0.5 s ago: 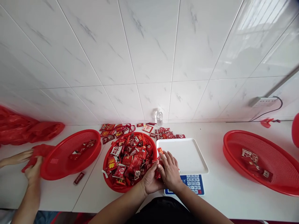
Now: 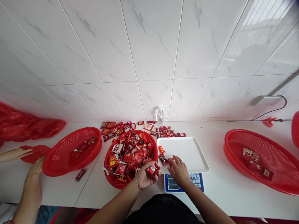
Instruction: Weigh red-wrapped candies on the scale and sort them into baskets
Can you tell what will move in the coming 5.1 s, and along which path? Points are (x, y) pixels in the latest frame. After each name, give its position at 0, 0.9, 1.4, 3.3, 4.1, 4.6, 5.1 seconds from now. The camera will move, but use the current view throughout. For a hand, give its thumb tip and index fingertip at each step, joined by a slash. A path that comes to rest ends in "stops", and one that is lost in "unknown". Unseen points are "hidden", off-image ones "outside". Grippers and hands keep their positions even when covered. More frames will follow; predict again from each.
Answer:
handful of red-wrapped candies: (152, 170) (141, 172) (139, 174) (174, 169) (203, 161) (245, 159) (243, 161)
left hand: (154, 163)/(157, 164) (142, 164)/(145, 166) (139, 166)/(142, 169) (172, 160)/(173, 156) (184, 161)/(179, 151) (147, 159)/(145, 153) (143, 166)/(144, 159)
right hand: (169, 167)/(167, 158) (159, 156)/(158, 149) (161, 159)/(158, 153) (172, 175)/(173, 162) (206, 161)/(204, 153) (249, 151)/(250, 152) (230, 152)/(234, 150)

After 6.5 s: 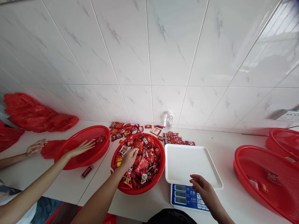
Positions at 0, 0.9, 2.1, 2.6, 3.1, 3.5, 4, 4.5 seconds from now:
handful of red-wrapped candies: hidden hidden hidden hidden (157, 157) (183, 168) stops
left hand: (137, 150)/(139, 148) (155, 150)/(154, 146) (141, 147)/(140, 139) (146, 149)/(147, 147) (157, 152)/(158, 151) (181, 166)/(181, 157) (162, 151)/(164, 145) (157, 148)/(157, 148)
right hand: (193, 179)/(191, 177) (193, 182)/(191, 181) (193, 189)/(191, 186) (191, 189)/(189, 187) (189, 192)/(186, 189) (194, 187)/(190, 183) (186, 182)/(180, 170) (192, 182)/(187, 174)

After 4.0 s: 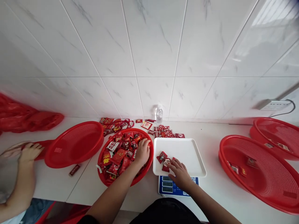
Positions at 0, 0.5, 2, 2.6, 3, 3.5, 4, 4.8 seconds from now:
handful of red-wrapped candies: (164, 161) (164, 161) (164, 161) (164, 161) (164, 161) (164, 161) (164, 161) (165, 172)
left hand: (149, 147)/(151, 141) (145, 144)/(145, 144) (169, 161)/(170, 153) (143, 148)/(143, 142) (140, 142)/(141, 138) (149, 145)/(150, 143) (163, 168)/(166, 165) (165, 171)/(168, 170)
right hand: (171, 175)/(167, 164) (176, 175)/(173, 168) (177, 171)/(174, 162) (179, 173)/(175, 167) (179, 175)/(176, 170) (180, 176)/(176, 170) (178, 172)/(173, 164) (167, 172)/(165, 172)

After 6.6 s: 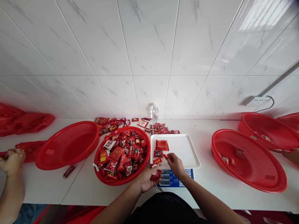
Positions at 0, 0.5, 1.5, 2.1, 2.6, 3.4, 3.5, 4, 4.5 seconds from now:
handful of red-wrapped candies: (156, 174) (149, 170) (151, 163) (149, 169) (151, 166) (168, 155) (169, 155) (168, 153) (168, 150)
large red candy packet: (162, 145) (162, 145) (162, 145) (162, 145) (163, 152) hidden hidden hidden hidden
left hand: (158, 165)/(160, 166) (151, 161)/(153, 163) (152, 154)/(156, 157) (147, 158)/(152, 158) (148, 155)/(154, 156) (168, 150)/(169, 147) (169, 150)/(170, 146) (170, 153)/(170, 141) (171, 152)/(167, 139)
right hand: (168, 159)/(165, 157) (157, 165)/(153, 158) (152, 175)/(145, 168) (162, 153)/(159, 146) (168, 157)/(165, 157) (171, 148)/(161, 145) (170, 148)/(160, 146) (170, 147)/(164, 147) (173, 147)/(166, 145)

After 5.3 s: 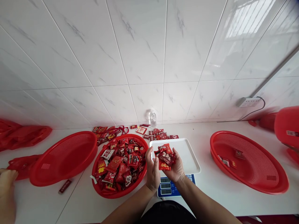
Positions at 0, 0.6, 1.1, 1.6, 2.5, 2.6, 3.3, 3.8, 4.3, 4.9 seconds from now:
handful of red-wrapped candies: (165, 157) (165, 161) (164, 163) (167, 163) (231, 159) (233, 164) stops
small dark red candy: hidden hidden hidden hidden hidden hidden hidden (143, 159) (160, 155) (160, 155)
left hand: (155, 159)/(152, 148) (163, 161)/(163, 154) (159, 161)/(160, 153) (159, 160)/(158, 151) (145, 160)/(142, 154) (141, 163)/(139, 156) (135, 165)/(139, 158) (145, 160)/(146, 151) (137, 163)/(139, 157) (140, 156)/(141, 151)
right hand: (173, 149)/(164, 147) (171, 152)/(162, 152) (169, 154)/(163, 154) (174, 154)/(166, 152) (252, 158)/(238, 150) (256, 162)/(241, 153) (185, 165)/(183, 159) (175, 177)/(173, 173) (172, 178)/(171, 175) (170, 177)/(168, 173)

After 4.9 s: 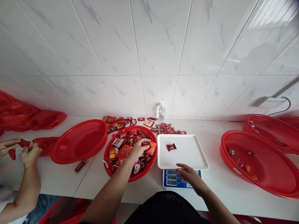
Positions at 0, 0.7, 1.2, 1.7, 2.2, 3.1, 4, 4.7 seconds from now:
red and gold candy packet: (151, 148) (176, 160) (173, 154) (174, 157) (174, 154) stops
red and white wrapped candy: hidden hidden hidden hidden (149, 150) (164, 152) stops
small red-wrapped candy: hidden hidden hidden hidden hidden hidden (150, 150) (166, 158)
left hand: (149, 146)/(150, 141) (166, 145)/(165, 140) (149, 158)/(149, 147) (148, 153)/(147, 150) (148, 144)/(147, 146) (147, 158)/(145, 147) (149, 149)/(150, 151) (168, 159)/(168, 160)
right hand: (179, 167)/(176, 164) (180, 158)/(181, 151) (170, 170)/(169, 158) (174, 170)/(172, 160) (175, 174)/(172, 165) (171, 168)/(170, 158) (175, 174)/(172, 165) (169, 165)/(169, 159)

